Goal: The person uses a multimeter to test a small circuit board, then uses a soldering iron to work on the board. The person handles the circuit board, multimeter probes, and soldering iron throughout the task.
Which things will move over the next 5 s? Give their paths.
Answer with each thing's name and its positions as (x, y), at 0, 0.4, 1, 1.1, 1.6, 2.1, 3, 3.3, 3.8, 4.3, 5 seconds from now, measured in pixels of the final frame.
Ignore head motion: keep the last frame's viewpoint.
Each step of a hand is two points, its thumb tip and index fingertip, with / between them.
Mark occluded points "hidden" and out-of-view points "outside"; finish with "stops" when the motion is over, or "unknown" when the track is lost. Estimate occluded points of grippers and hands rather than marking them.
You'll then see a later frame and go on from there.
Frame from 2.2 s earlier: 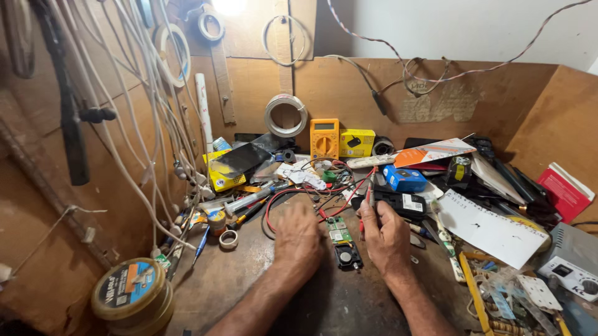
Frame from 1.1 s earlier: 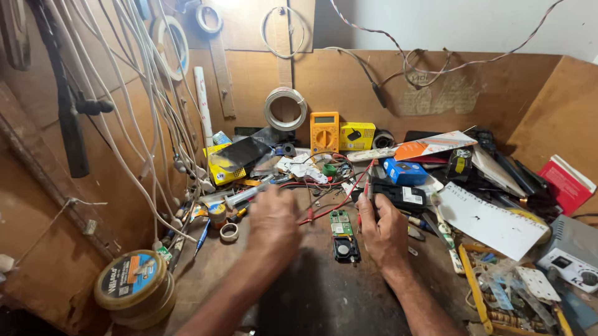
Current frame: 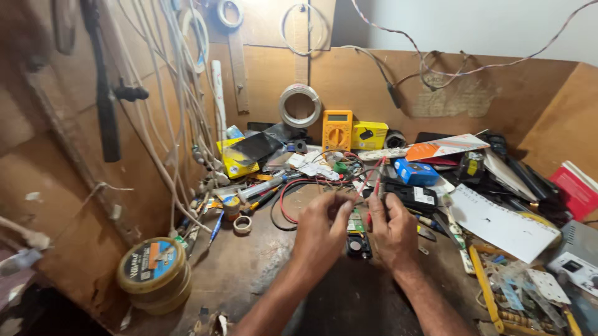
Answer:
red multimeter probe: (375, 194) (365, 186) (304, 171) (306, 171) (314, 181) (314, 177) (336, 182) (340, 181) (342, 183) (361, 182) (349, 190)
black multimeter probe: (381, 192) (370, 187) (324, 186) (326, 187) (331, 193) (332, 196) (326, 181) (332, 182) (337, 187) (359, 178) (343, 190)
left hand: (348, 203)/(349, 204) (374, 194)/(370, 187) (320, 174)/(318, 175) (321, 176)/(318, 175) (332, 185)/(327, 187) (330, 184)/(323, 185) (347, 187)/(340, 190) (349, 188)/(346, 182) (348, 189)/(348, 183) (335, 181)/(335, 176) (310, 171)/(315, 173)
right hand: (372, 196)/(376, 211) (365, 197)/(358, 193) (394, 193)/(395, 192) (395, 194)/(395, 194) (459, 201)/(470, 196) (572, 272)/(593, 261) (349, 214)/(348, 194) (354, 207)/(355, 192) (349, 209)/(352, 191) (361, 201)/(364, 199) (349, 206)/(352, 204)

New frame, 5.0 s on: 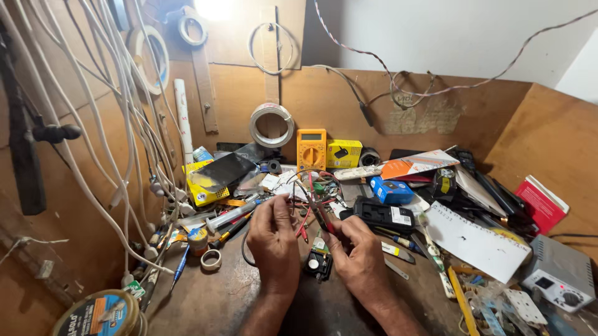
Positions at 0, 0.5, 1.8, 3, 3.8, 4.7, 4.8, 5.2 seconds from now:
red multimeter probe: (324, 216) (331, 221) (329, 213) (331, 214) (337, 205) (336, 206) stops
black multimeter probe: (318, 216) (325, 219) (324, 211) (326, 212) (332, 203) (330, 204) (332, 205) (327, 208)
left hand: (281, 199)/(286, 200) (299, 158)/(301, 159) (320, 161)/(316, 157) (313, 157)/(307, 165) (315, 153)/(309, 158) (312, 155)/(313, 161) (303, 160)/(306, 159) (331, 212)/(330, 214)
right hand: (324, 234)/(328, 230) (328, 232)/(332, 228) (329, 227)/(334, 222) (329, 227)/(333, 224) (335, 218)/(342, 217) (334, 222)/(340, 222) (335, 220)/(342, 219) (336, 230)/(338, 226)

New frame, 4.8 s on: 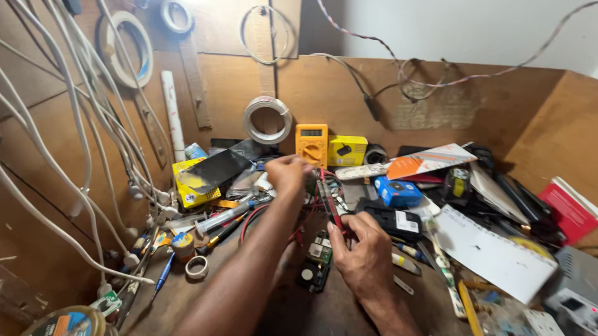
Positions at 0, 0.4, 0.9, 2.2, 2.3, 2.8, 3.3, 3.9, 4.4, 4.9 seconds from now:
red multimeter probe: (334, 211) (329, 215) (345, 214) (345, 212) (345, 210) (345, 208) (345, 206) (345, 207) (346, 210) (368, 217)
black multimeter probe: (327, 209) (320, 212) (279, 227) (338, 204) (338, 202) (338, 202) (340, 201) (340, 202) (340, 205) (276, 239)
left hand: (299, 156)/(302, 155) (325, 217)/(325, 219) (288, 237)/(291, 254) (305, 156)/(311, 151) (312, 155)/(312, 154) (316, 148)/(311, 153) (313, 148)/(308, 153) (311, 149)/(307, 152) (303, 156)/(312, 166) (277, 228)/(279, 235)
right hand: (330, 225)/(338, 224) (331, 237)/(332, 232) (340, 231)/(344, 242) (336, 225)/(346, 231) (337, 223)/(347, 231) (336, 219)/(348, 224) (336, 221)/(348, 227) (336, 221)/(344, 228) (338, 222)/(347, 225) (360, 229)/(359, 240)

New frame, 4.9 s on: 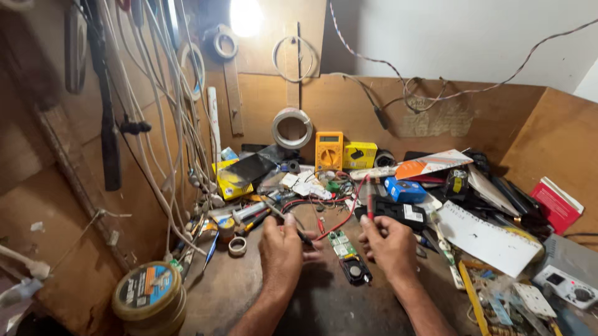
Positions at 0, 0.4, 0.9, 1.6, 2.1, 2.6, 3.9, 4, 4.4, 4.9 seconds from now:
red multimeter probe: (370, 207) (348, 215) (362, 210) (353, 218) stops
left hand: (292, 215)/(292, 222) (298, 219)/(298, 231) (293, 224)/(291, 225) (304, 231)/(294, 227) stops
right hand: (363, 218)/(362, 228) (342, 226)/(343, 238) (345, 222)/(345, 224) (338, 233)/(339, 235) (339, 231)/(340, 233) (335, 231)/(336, 228) stops

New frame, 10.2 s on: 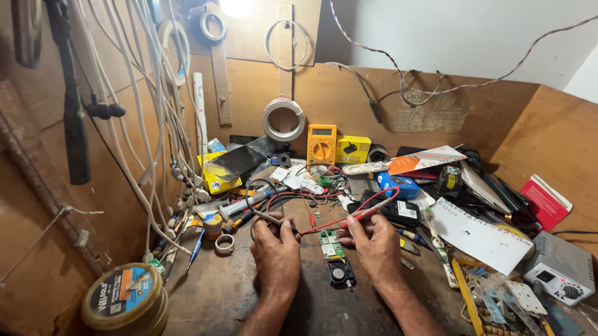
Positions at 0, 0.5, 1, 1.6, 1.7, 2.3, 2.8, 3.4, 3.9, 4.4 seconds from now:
red multimeter probe: (365, 213) (364, 203) (310, 209) (276, 207) (283, 210) stops
black multimeter probe: (276, 221) (281, 211) (302, 213) (265, 211) (272, 218) stops
small green circuit board with speaker: (335, 259) (335, 259) (335, 259) (335, 259) (333, 246) (339, 239) (336, 225) (337, 225) (336, 225) (337, 231)
left hand: (285, 221)/(280, 217) (290, 215)/(286, 212) (317, 217)/(314, 218) (320, 231)/(294, 214) (342, 250)/(311, 227) (332, 247)/(333, 223) (341, 237)/(335, 214) (336, 239)/(332, 212) (335, 242)/(329, 214) (342, 244)/(331, 218)
right hand: (350, 218)/(349, 221) (349, 217)/(349, 217) (326, 232)/(324, 221) (345, 212)/(347, 213) (350, 212)/(351, 212) (360, 210)/(361, 211) (353, 217)/(351, 216) (358, 213)/(348, 212) (356, 217)/(348, 210) (356, 219)/(350, 215)

